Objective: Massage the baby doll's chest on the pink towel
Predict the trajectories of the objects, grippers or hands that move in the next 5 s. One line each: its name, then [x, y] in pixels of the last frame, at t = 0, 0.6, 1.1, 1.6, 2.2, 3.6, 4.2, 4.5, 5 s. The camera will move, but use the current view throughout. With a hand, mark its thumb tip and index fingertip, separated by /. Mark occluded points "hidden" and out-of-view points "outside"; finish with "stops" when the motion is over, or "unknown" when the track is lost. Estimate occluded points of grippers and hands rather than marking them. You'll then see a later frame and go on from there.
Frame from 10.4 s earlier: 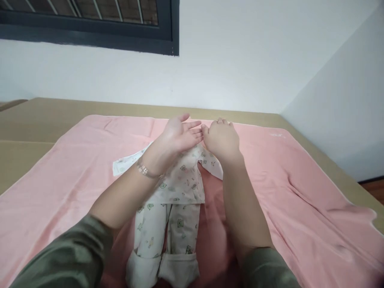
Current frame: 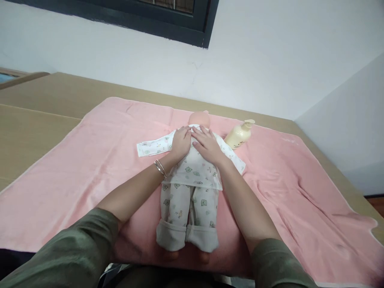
left hand: [188, 130]/[193, 129] [194, 137]/[188, 128] [192, 131]/[192, 128] [195, 136]/[195, 131] [194, 145]/[192, 134] [194, 136]/[192, 129] [193, 133]/[192, 137] [193, 135]/[191, 132] [192, 130]/[193, 133]
right hand: [192, 142]/[188, 132] [201, 134]/[206, 126] [193, 148]/[195, 134] [200, 137]/[207, 130] [199, 134]/[205, 126] [197, 141]/[203, 132] [199, 141]/[204, 132] [199, 137]/[200, 131] [195, 145]/[199, 132]

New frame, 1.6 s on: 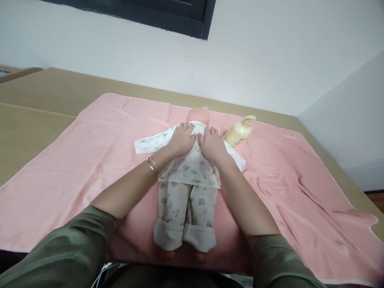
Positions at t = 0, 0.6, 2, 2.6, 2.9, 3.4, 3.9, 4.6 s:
left hand: [194, 133]/[194, 127] [193, 143]/[190, 131] [192, 133]/[191, 125] [192, 130]/[190, 134] [192, 132]/[190, 129] [190, 126]/[192, 130] [191, 129]/[191, 125] [188, 128]/[190, 131]
right hand: [199, 134]/[207, 127] [198, 131]/[204, 123] [196, 138]/[202, 129] [198, 138]/[203, 129] [198, 134]/[199, 128] [193, 142]/[198, 129] [197, 131]/[203, 127] [196, 137]/[199, 128]

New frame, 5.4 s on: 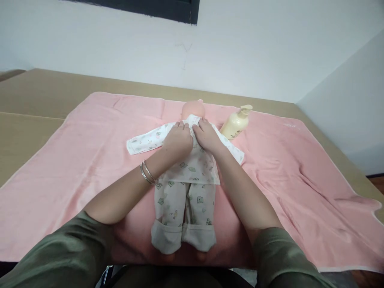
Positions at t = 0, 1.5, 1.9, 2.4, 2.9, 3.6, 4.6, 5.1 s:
left hand: [189, 135]/[191, 128] [185, 123]/[187, 127] [190, 132]/[188, 126] [188, 127]/[187, 122] [182, 122]/[185, 120] [185, 124]/[185, 119] [180, 123]/[184, 119] [185, 122]/[185, 118]
right hand: [194, 124]/[195, 121] [188, 136]/[193, 122] [196, 123]/[202, 119] [194, 126]/[198, 118] [183, 140]/[186, 125] [192, 124]/[193, 117] [186, 133]/[185, 120] [187, 132]/[186, 120]

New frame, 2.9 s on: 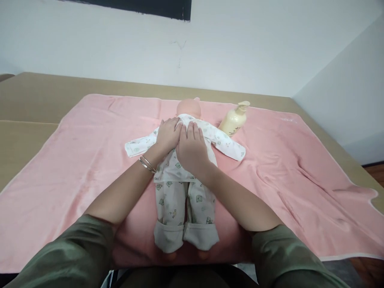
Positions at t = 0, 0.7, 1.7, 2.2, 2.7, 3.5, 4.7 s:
left hand: [179, 122]/[182, 119] [182, 123]/[182, 118] [178, 122]/[181, 118] [182, 122]/[182, 117] [221, 104]/[225, 97] [228, 70]/[241, 87] [188, 111]/[215, 102]
right hand: [181, 140]/[183, 124] [189, 123]/[190, 116] [184, 132]/[182, 119] [184, 131]/[183, 119] [247, 90]/[269, 62] [231, 96]/[229, 91] [183, 123]/[178, 78]

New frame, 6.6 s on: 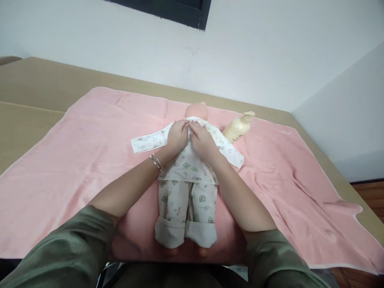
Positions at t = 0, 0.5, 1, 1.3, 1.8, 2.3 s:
left hand: [185, 125]/[192, 123] [182, 122]/[189, 121] [183, 123]/[189, 122] [185, 124]/[190, 122] [186, 126]/[192, 123] [197, 132]/[197, 124]
right hand: [193, 131]/[185, 121] [192, 135]/[197, 124] [192, 133]/[199, 123] [196, 127]/[195, 119] [190, 138]/[187, 125] [201, 125]/[203, 119]

